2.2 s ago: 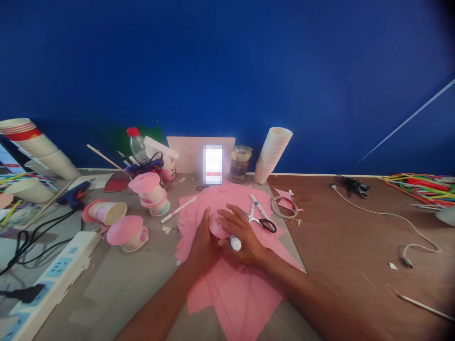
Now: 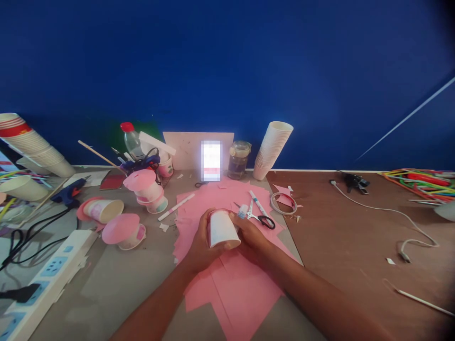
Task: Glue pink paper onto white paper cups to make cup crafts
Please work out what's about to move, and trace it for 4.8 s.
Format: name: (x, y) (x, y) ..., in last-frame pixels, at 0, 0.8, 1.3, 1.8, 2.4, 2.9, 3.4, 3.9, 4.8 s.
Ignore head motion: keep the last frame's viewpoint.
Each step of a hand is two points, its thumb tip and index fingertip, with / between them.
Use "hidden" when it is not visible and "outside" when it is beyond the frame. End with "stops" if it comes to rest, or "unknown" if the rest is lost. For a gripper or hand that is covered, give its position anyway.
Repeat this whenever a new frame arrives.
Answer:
white paper cup: (223, 231) (220, 229) (221, 230) (223, 233) (218, 232) (214, 227) (215, 228) (201, 217) (196, 206)
pink paper circle: (219, 211) (217, 210) (215, 211) (217, 212) (221, 210) (224, 208) (228, 210) (239, 206) (235, 210)
white and blue glue stick: (242, 212) (240, 208) (235, 213) (233, 214) (235, 212) (248, 194) (243, 198) (257, 190) (253, 193)
left hand: (230, 241)/(215, 210) (223, 232)/(209, 207) (225, 234)/(207, 205) (227, 238)/(217, 209) (216, 230)/(213, 208) (211, 229)/(208, 207) (212, 226)/(213, 207) (199, 215)/(198, 201) (216, 231)/(194, 207)
right hand: (230, 212)/(218, 214) (234, 216)/(234, 202) (236, 216)/(232, 211) (235, 218)/(226, 210) (240, 216)/(229, 210) (251, 197)/(246, 184) (239, 211)/(238, 191) (254, 200)/(252, 183) (249, 204)/(249, 186)

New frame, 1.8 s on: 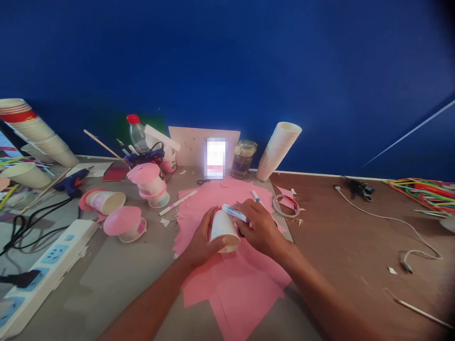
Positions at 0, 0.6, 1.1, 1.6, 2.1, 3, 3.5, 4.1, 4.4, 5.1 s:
white paper cup: (225, 231) (219, 230) (215, 225) (216, 226) (203, 214) (199, 203) stops
pink paper circle: (220, 209) (224, 208) (227, 206) (231, 208) (242, 205) (238, 209) (223, 238) (225, 235) (231, 230) (224, 233)
white and blue glue stick: (235, 213) (238, 211) (252, 194) (247, 198) (261, 190) (258, 193) (239, 209) (238, 212) (242, 209) (245, 206)
left hand: (229, 236)/(219, 207) (218, 227)/(215, 206) (213, 226)/(210, 204) (214, 224)/(215, 205) (201, 212)/(201, 197) (217, 229)/(198, 203) (233, 249)/(225, 218) (233, 244)/(235, 238) (216, 235)/(227, 212) (225, 228)/(227, 218)
right hand: (238, 217)/(229, 208) (243, 215)/(232, 208) (255, 197)/(250, 183) (242, 210)/(242, 190) (258, 200)/(256, 183) (253, 203)/(254, 186) (238, 223)/(231, 202) (243, 225)/(231, 208) (246, 221)/(235, 206) (243, 214)/(237, 200)

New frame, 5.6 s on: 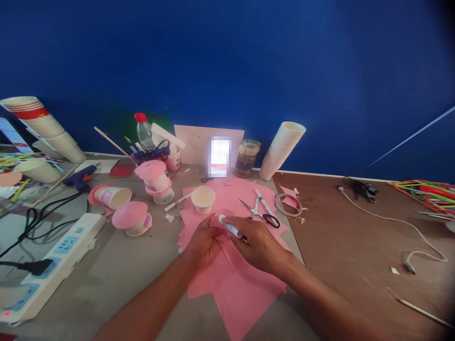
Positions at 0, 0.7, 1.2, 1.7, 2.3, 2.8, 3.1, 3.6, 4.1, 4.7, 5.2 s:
pink paper circle: (220, 227) (221, 225) (221, 224) (220, 224) (220, 224) (222, 224) (221, 219) (222, 218) (219, 222) stops
white and blue glue stick: (230, 226) (236, 223) (226, 224) (229, 227) (230, 223) (235, 216) (224, 226) (224, 225) (229, 222) (233, 216) (233, 216)
right hand: (234, 233)/(221, 221) (239, 226)/(230, 215) (230, 229)/(222, 219) (232, 230)/(223, 219) (233, 227)/(225, 216) (235, 220)/(229, 210) (225, 229)/(218, 220) (225, 228)/(218, 219) (228, 226)/(222, 216) (232, 220)/(226, 210) (233, 219)/(228, 209)

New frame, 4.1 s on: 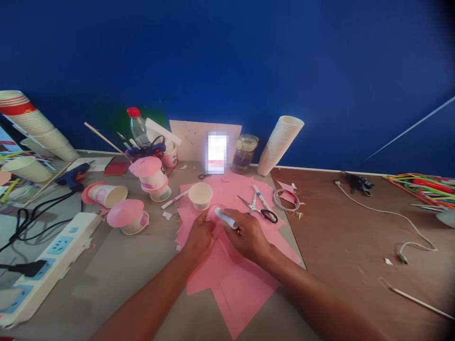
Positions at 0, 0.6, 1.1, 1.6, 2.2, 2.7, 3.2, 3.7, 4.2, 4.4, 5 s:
white and blue glue stick: (227, 219) (231, 212) (231, 212) (237, 203) (233, 205) (229, 220) (222, 221) (232, 215) (228, 215) (231, 215) (237, 208)
left hand: (221, 225)/(221, 211) (222, 226)/(223, 209) (221, 225)/(220, 203) (223, 218)/(221, 202) (225, 222)/(225, 209) (221, 216)/(221, 216) (226, 221)/(223, 219) (217, 217)/(215, 215) (219, 217)/(219, 206) (217, 216)/(216, 213) (213, 213)/(212, 212)
right hand: (226, 222)/(220, 212) (230, 217)/(224, 207) (231, 215)/(225, 205) (231, 214)/(233, 196) (234, 215)/(227, 198) (227, 223)/(222, 212) (221, 224)/(215, 214) (230, 218)/(225, 209) (227, 217)/(222, 209) (229, 217)/(224, 209) (236, 211)/(232, 202)

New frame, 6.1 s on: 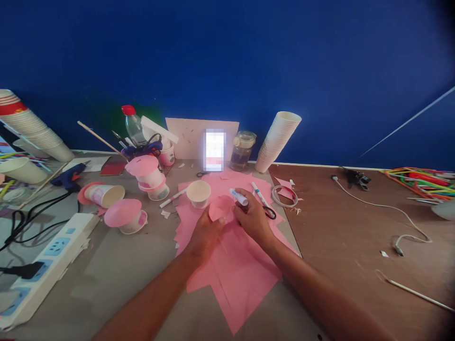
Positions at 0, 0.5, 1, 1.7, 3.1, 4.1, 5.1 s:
pink paper circle: (222, 209) (219, 218) (213, 218) (212, 217) (214, 220) (215, 220) (222, 212)
white and blue glue stick: (239, 197) (232, 202) (228, 213) (236, 208) (223, 216) (220, 216) (238, 200)
left hand: (227, 216)/(226, 202) (222, 218)/(220, 216) (218, 212)/(221, 211) (213, 210)/(216, 209) (220, 214)/(221, 211) (222, 217)/(225, 207) (225, 216)/(224, 205)
right hand: (237, 207)/(234, 191) (231, 213)/(226, 196) (226, 216)/(221, 206) (233, 211)/(229, 204) (221, 218)/(215, 210) (219, 220)/(212, 212) (234, 209)/(233, 193)

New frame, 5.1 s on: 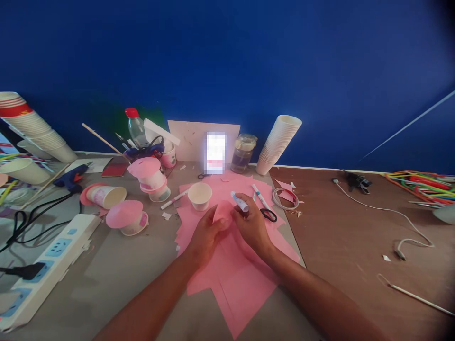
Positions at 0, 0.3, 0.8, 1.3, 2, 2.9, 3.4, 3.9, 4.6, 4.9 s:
pink paper circle: (223, 214) (223, 215) (217, 221) (219, 216) (216, 221) (218, 214) (214, 217) (218, 218) (219, 222) (217, 219)
white and blue glue stick: (240, 202) (240, 201) (243, 205) (224, 223) (231, 217) (220, 221) (239, 202) (236, 202) (239, 200) (225, 222)
left hand: (226, 218)/(225, 207) (230, 220)/(229, 210) (221, 216)/(222, 214) (224, 218)/(224, 219) (220, 217)/(222, 216) (220, 218)/(219, 224) (214, 213)/(218, 213) (220, 216)/(222, 211) stops
right hand: (236, 211)/(234, 195) (238, 209)/(234, 194) (237, 210)/(235, 198) (219, 226)/(215, 217) (228, 217)/(226, 211) (218, 224)/(215, 216) (237, 207)/(236, 193) (234, 209)/(230, 196) (236, 208)/(232, 194) (224, 227)/(216, 218)

